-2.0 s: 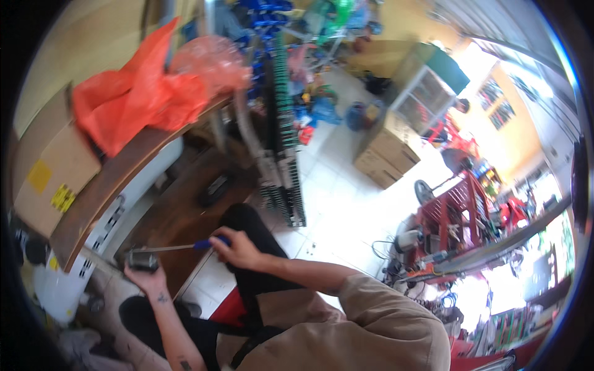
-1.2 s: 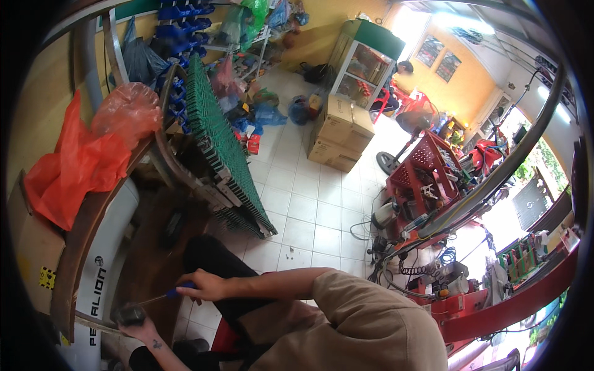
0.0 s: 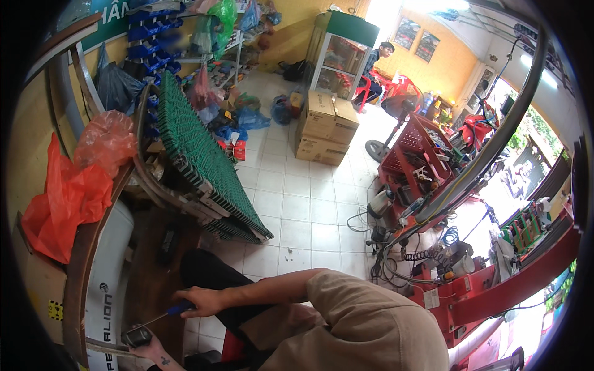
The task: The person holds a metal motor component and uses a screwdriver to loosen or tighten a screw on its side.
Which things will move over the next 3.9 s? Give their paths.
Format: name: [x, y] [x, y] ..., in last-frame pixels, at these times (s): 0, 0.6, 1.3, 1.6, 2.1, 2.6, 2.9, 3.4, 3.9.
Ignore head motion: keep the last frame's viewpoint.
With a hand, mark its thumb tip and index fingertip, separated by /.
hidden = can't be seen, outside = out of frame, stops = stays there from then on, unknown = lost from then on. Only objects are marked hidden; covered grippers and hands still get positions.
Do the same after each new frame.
cylindrical metal motor: [137, 337] [142, 330] [143, 331] [142, 333] [142, 323] [148, 322] [146, 325] [151, 322] [153, 320]
long blue-handled screwdriver: [163, 315] [135, 318] [94, 370] hidden [102, 359] [115, 347] [108, 343] stops
left hand: [127, 339]/[127, 328] [127, 336]/[130, 326] [129, 334]/[134, 324] [126, 335]/[131, 326] [127, 328]/[133, 318] [132, 327]/[138, 311] [128, 326]/[137, 314] [136, 324]/[143, 314] [137, 321]/[144, 311]
right hand: [181, 312]/[174, 299] [193, 315]/[190, 306] [194, 317]/[197, 310] [192, 313]/[197, 308] [167, 296]/[165, 288] [179, 299]/[176, 289] [167, 282]/[165, 274] [166, 268]/[165, 264] [157, 283]/[156, 280]

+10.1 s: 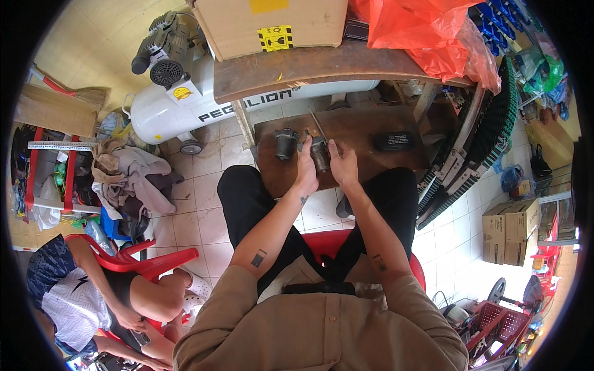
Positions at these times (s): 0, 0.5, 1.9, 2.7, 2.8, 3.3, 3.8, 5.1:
cylindrical metal motor: [319, 154] [312, 153] [298, 140] [298, 139] [299, 139] [297, 137] [283, 134] [291, 138]
long blue-handled screwdriver: [323, 134] [326, 144] [334, 171] [337, 171] [338, 171] [341, 163] [337, 155] [349, 151]
left hand: [307, 137]/[318, 140] [296, 138]/[308, 138] [274, 130]/[298, 127] [275, 128]/[296, 127] [275, 128]/[296, 126] [275, 127]/[296, 125] [282, 124]/[284, 122] [298, 137]/[284, 120]
right hand: [328, 143]/[330, 146] [333, 157]/[347, 145] [362, 197]/[366, 190] [361, 198]/[368, 191] [363, 198]/[369, 188] [388, 184]/[380, 177] [379, 171]/[376, 168] [399, 167]/[396, 161]

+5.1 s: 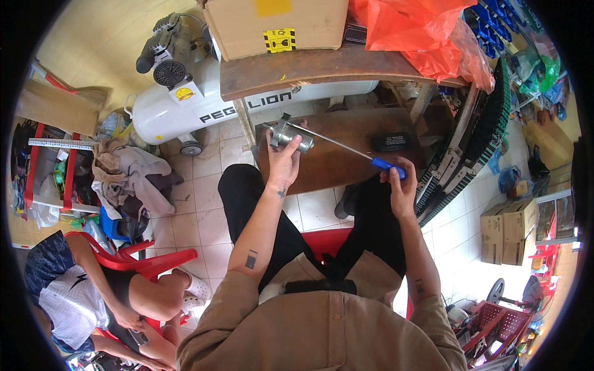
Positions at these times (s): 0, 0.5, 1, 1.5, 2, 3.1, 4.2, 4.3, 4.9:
cylindrical metal motor: [291, 137] [291, 163] [299, 160] [301, 158] [297, 157] [302, 159] stops
long blue-handled screwdriver: [348, 148] [348, 172] [353, 174] [354, 171] [350, 168] [356, 170] stops
left hand: [298, 137]/[285, 120] [300, 163]/[285, 145] [308, 164]/[292, 138] [308, 159]/[293, 137] [303, 157]/[289, 137] [306, 159]/[293, 137] stops
right hand: [396, 166]/[393, 160] [390, 195]/[392, 177] [408, 180]/[404, 174] [397, 193]/[406, 169] [401, 186]/[406, 167] [404, 185]/[403, 173] [421, 180]/[404, 175] [421, 180]/[403, 178] [408, 184]/[402, 179]

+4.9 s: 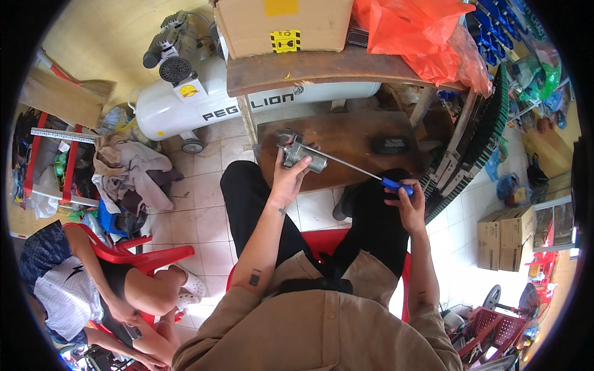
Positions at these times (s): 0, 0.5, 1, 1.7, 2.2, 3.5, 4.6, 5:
cylindrical metal motor: [304, 158] [304, 157] [302, 156] [298, 153] [297, 153] [303, 171] stops
long blue-handled screwdriver: [358, 170] [358, 167] [353, 169] [349, 168] [347, 168] [353, 178] [354, 181] [356, 182]
left hand: [308, 158]/[296, 137] [308, 158]/[297, 137] [306, 156]/[295, 137] [302, 155]/[291, 136] [301, 154]/[290, 135] [305, 174]/[294, 151] stops
right hand: [406, 186]/[400, 181] [416, 181]/[405, 175] [404, 184]/[399, 174] [398, 185]/[399, 169] [402, 184]/[394, 171] [402, 192]/[399, 186] [412, 192]/[411, 174] [419, 191]/[407, 176]

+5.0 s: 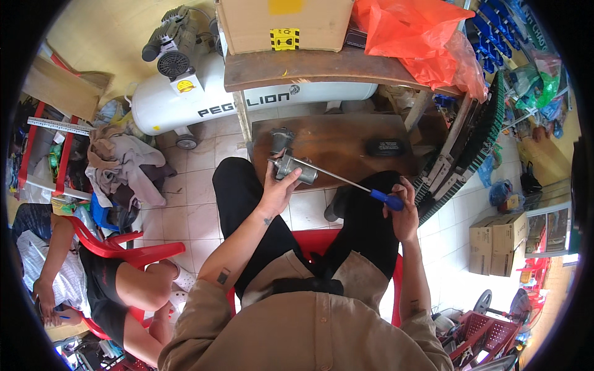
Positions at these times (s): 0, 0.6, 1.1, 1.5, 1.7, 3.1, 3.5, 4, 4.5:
right hand: [412, 193]/[400, 178] [394, 197]/[398, 179] [402, 196]/[397, 180] [393, 199]/[396, 180] [393, 200]/[396, 181] [381, 203]/[383, 194] [381, 203]/[384, 197] [380, 205]/[381, 201] [379, 206]/[380, 202]

